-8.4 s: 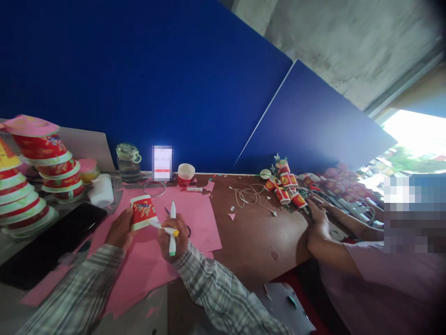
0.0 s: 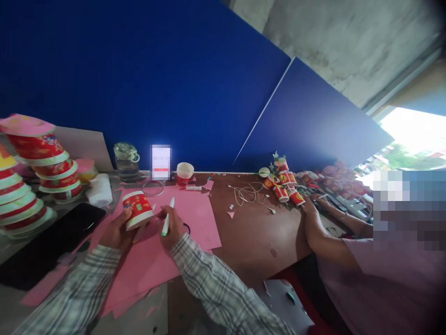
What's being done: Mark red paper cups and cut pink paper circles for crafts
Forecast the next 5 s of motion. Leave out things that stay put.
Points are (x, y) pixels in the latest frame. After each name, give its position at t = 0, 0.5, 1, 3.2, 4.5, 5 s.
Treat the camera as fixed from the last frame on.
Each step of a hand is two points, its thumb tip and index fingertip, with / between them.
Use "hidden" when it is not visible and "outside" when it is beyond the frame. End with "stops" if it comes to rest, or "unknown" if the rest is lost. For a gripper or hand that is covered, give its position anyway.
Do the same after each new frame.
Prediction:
red patterned paper cup: (137, 208) (141, 209) (142, 209) (144, 211) stops
white marker with green end: (168, 217) (173, 224) (171, 227) (177, 216) (161, 233) (174, 224)
left hand: (130, 209)/(141, 204) (139, 212)/(141, 208) stops
right hand: (159, 222)/(161, 208) (163, 223)/(159, 217) (160, 225)/(155, 222) (170, 213)/(167, 215) (157, 225)/(148, 219) (168, 221)/(160, 211)

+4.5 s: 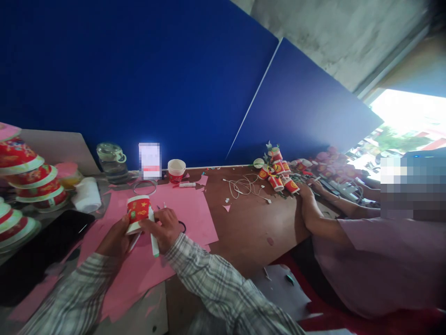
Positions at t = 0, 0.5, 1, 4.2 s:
white marker with green end: (153, 234) (166, 225) (168, 217) (167, 216)
right hand: (149, 227)/(139, 222) (159, 222)/(150, 213) (162, 215)/(157, 211) (160, 214)/(156, 211)

